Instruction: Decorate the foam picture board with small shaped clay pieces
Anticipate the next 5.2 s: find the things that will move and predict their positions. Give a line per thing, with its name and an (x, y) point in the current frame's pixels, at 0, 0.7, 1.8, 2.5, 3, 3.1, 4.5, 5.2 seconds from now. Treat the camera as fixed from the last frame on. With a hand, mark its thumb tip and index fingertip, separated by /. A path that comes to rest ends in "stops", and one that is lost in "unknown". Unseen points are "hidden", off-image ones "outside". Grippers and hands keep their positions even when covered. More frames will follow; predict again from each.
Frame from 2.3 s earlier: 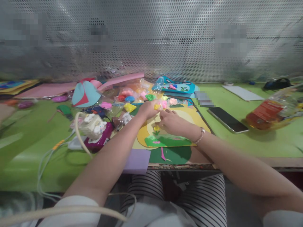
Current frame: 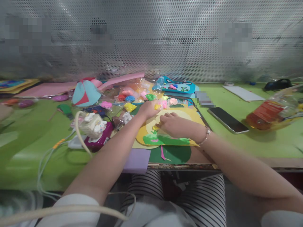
left hand: (161, 110)/(159, 105) (159, 113)/(159, 110) (160, 114)/(160, 111) (160, 114)/(159, 112) (160, 114)/(159, 112) (160, 114)/(159, 112) (164, 113)/(164, 109) (165, 113)/(163, 110)
right hand: (164, 128)/(162, 129) (161, 125)/(154, 124) (160, 126)/(154, 125) (161, 125)/(155, 125) (161, 125)/(155, 124) (161, 124)/(155, 123) (166, 107)/(164, 109) (166, 110)/(166, 114)

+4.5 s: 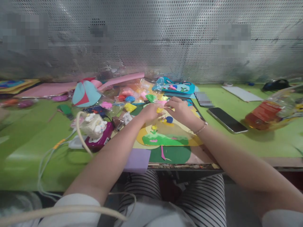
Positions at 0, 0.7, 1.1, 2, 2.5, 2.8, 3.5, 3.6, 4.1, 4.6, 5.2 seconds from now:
right hand: (166, 107)/(164, 109) (166, 110)/(166, 115) (168, 106)/(167, 110) (173, 101)/(175, 106) (169, 106)/(174, 112) (169, 112)/(171, 117) (169, 106)/(164, 109) (168, 108)/(163, 110) (166, 110)/(166, 115) (172, 106)/(167, 104) (168, 102)/(169, 109)

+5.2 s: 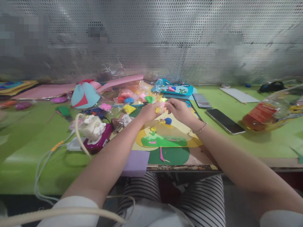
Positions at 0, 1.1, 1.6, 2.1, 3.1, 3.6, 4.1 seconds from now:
right hand: (166, 104)/(167, 110) (159, 110)/(156, 108) (159, 115)/(157, 112) (160, 121)/(160, 117) (160, 123)/(158, 119) (160, 125)/(158, 123) (158, 125)/(153, 122)

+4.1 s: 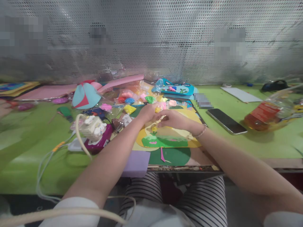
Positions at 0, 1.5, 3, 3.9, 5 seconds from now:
right hand: (158, 126)/(153, 122) (158, 125)/(153, 129) (157, 128)/(154, 132) (157, 130)/(154, 134) unknown

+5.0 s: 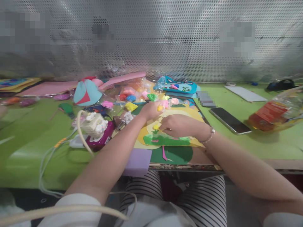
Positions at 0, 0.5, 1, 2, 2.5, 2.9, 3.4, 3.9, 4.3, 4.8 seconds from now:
left hand: (163, 111)/(162, 107) (163, 112)/(162, 106) (163, 113)/(161, 111) stops

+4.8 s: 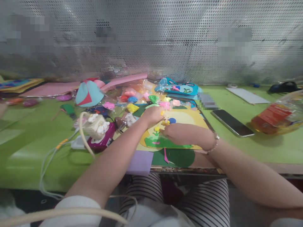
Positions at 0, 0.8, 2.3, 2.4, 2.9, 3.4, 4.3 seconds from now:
right hand: (170, 136)/(169, 141) (170, 137)/(169, 141) (168, 120)/(168, 123) (167, 120)/(169, 123) (168, 121)/(162, 123) (170, 120)/(161, 120) (166, 122)/(160, 123)

